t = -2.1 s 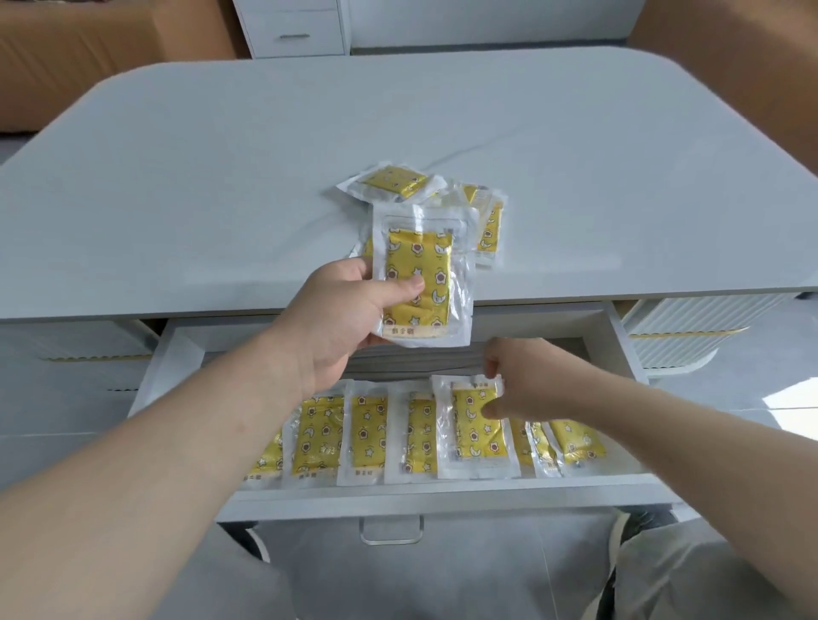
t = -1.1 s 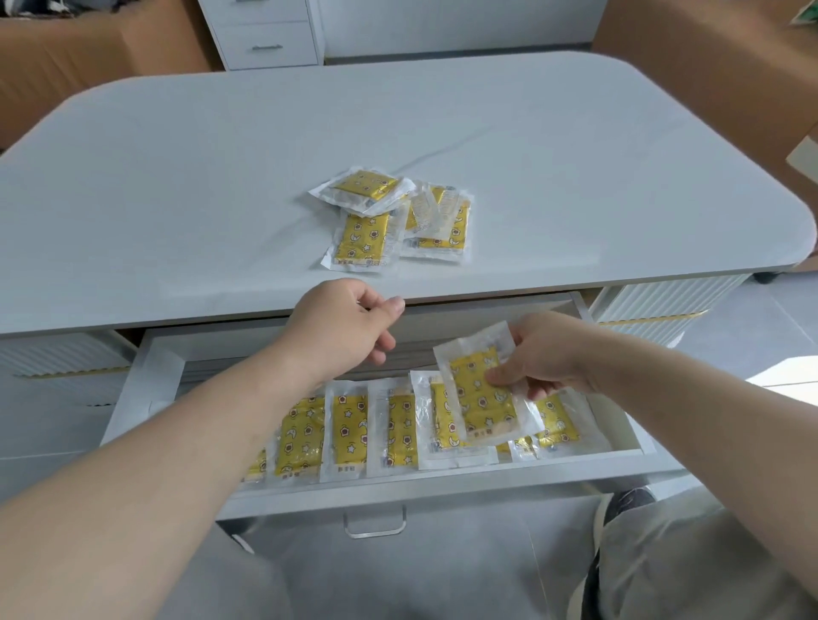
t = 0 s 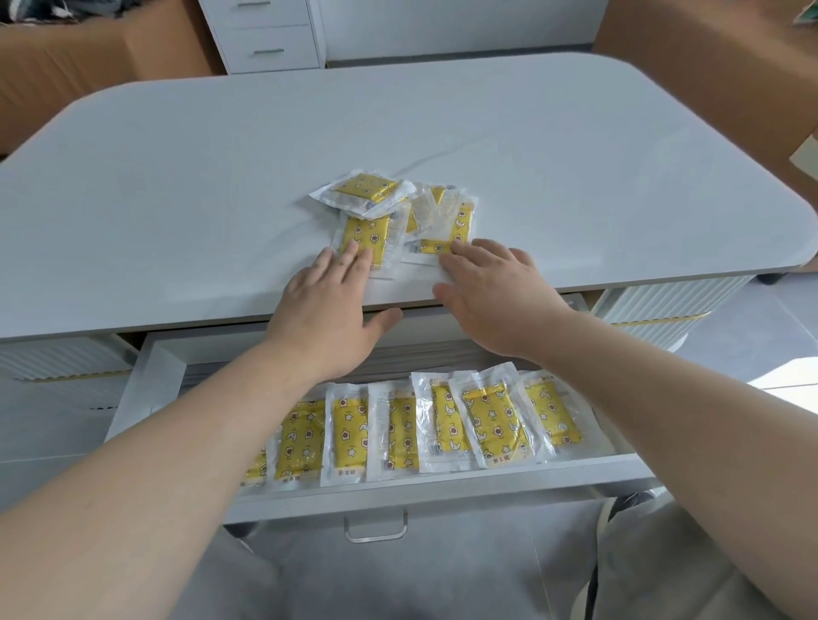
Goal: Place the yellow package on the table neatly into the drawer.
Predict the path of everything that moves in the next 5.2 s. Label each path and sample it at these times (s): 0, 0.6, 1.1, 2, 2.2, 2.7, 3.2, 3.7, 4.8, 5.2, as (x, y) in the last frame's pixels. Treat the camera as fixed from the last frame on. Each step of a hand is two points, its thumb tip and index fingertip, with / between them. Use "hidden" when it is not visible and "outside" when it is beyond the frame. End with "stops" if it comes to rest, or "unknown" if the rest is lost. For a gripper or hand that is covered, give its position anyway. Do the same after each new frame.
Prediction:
yellow packet in clear wrapper: (366, 238) (357, 262) (361, 272) (412, 334) (424, 353) (421, 357) (488, 394) (524, 421) stops
yellow packet in clear wrapper: (445, 233) (467, 243) (470, 256) (571, 384) (577, 409) (568, 420) stops
yellow packet in clear wrapper: (417, 216) (417, 216) (417, 216) (417, 216) (417, 216) (417, 216) (417, 216) (417, 216) (358, 259) (372, 292)
yellow packet in clear wrapper: (436, 197) (436, 197) (436, 197) (436, 197) (436, 197) (436, 197) (436, 197) (436, 197) (443, 232) (441, 261)
left hand: (402, 304)/(364, 241) (372, 282)/(343, 272) (367, 286)/(345, 255) (431, 319)/(406, 316) (443, 336)/(400, 330) (420, 352)/(411, 322) (450, 384)/(435, 350) (434, 355)/(425, 335) (372, 275)/(343, 282) (381, 286)/(354, 274)
right hand: (439, 284)/(444, 257) (456, 266)/(468, 264) (474, 272)/(488, 242) (555, 368)/(539, 347) (563, 387)/(550, 371) (537, 383)/(529, 359) (491, 363)/(495, 359) (515, 427)/(517, 373) (429, 273)/(445, 261) (433, 278)/(449, 241)

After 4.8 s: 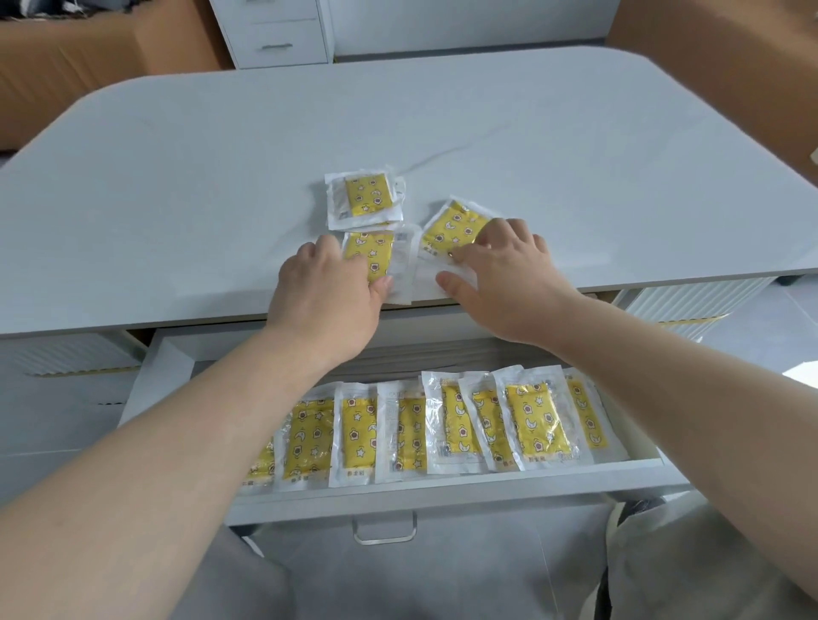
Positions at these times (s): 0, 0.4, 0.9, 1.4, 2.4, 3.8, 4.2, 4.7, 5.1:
yellow packet in clear wrapper: (373, 257) (386, 289) (384, 287) (385, 287) (365, 414) (317, 440) stops
yellow packet in clear wrapper: (456, 230) (454, 260) (450, 270) (452, 276) (486, 421) (422, 430) stops
yellow packet in clear wrapper: (368, 194) (368, 194) (368, 194) (368, 194) (368, 194) (368, 194) (368, 194) (358, 198) (408, 257)
left hand: (383, 273)/(353, 280) (392, 284)/(365, 272) (398, 290)/(361, 230) (398, 293)/(367, 248) (374, 406)/(382, 383) (328, 427)/(309, 360) (380, 292)/(360, 304) (385, 263)/(353, 222) (399, 284)/(389, 276)
right hand: (441, 271)/(457, 260) (446, 277)/(462, 239) (436, 282)/(461, 259) (434, 293)/(450, 233) (464, 413)/(457, 384) (425, 393)/(430, 399) (430, 324)/(412, 347) (465, 297)/(440, 298) (429, 299)/(423, 243)

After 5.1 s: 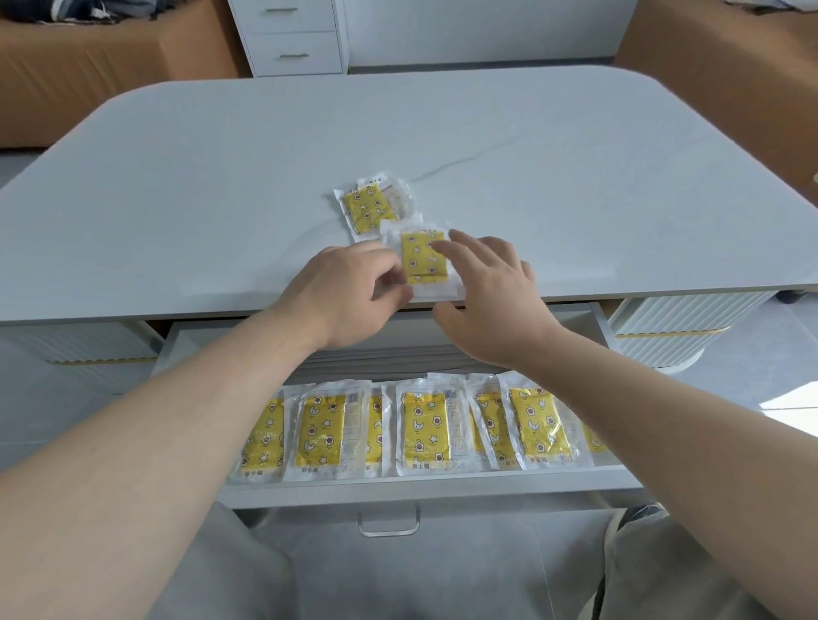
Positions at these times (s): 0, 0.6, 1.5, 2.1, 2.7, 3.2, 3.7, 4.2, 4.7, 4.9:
yellow packet in clear wrapper: (424, 257) (442, 277) (415, 315) (367, 420) (267, 422) (198, 452) (187, 477) stops
yellow packet in clear wrapper: (369, 208) (356, 244) (345, 308) (244, 443) stops
yellow packet in clear wrapper: (386, 190) (386, 190) (386, 190) (386, 190) (386, 190) (386, 190) (386, 190) (386, 190) (361, 268) (343, 286)
left hand: (412, 285)/(401, 277) (377, 257)/(351, 276) (360, 303)/(353, 272) (279, 437)/(269, 406) (312, 380)/(297, 338) (225, 421)/(216, 389) (242, 388)/(224, 369) (408, 273)/(383, 231) (362, 264)/(331, 275) (348, 286)/(321, 278)
right hand: (440, 300)/(435, 247) (464, 280)/(464, 275) (422, 300)/(411, 282) (403, 403)/(393, 380) (357, 411)/(335, 382) (361, 410)/(347, 386) (363, 401)/(350, 386) (398, 382)/(383, 371) (412, 376)/(398, 365) (388, 391)/(383, 387)

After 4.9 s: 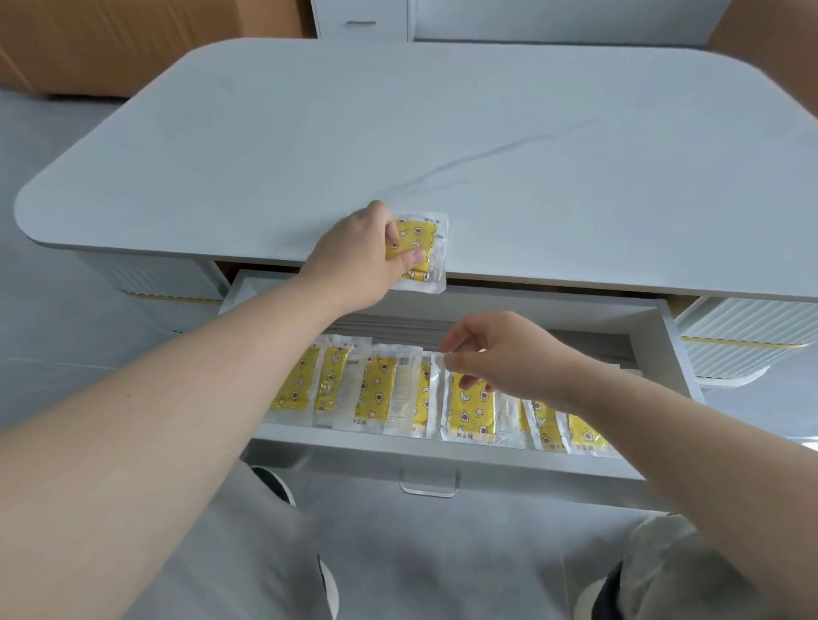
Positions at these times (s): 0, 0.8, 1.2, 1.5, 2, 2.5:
yellow packet in clear wrapper: (413, 249) (262, 374) (260, 403) (260, 403) (260, 403) hidden
white drawer with metal handle: (436, 381) (436, 381) (436, 381) (442, 377) (445, 323) (441, 298)
left hand: (419, 250)/(391, 240) (257, 375)/(247, 331) (397, 418)/(392, 332) (384, 469)/(458, 328) (399, 378)/(427, 237) (390, 297)/(431, 233)
right hand: (447, 356)/(442, 352) (417, 384)/(416, 386) (411, 434)/(415, 409) (478, 473)/(452, 411) (469, 388)/(471, 282) (469, 324)/(493, 264)

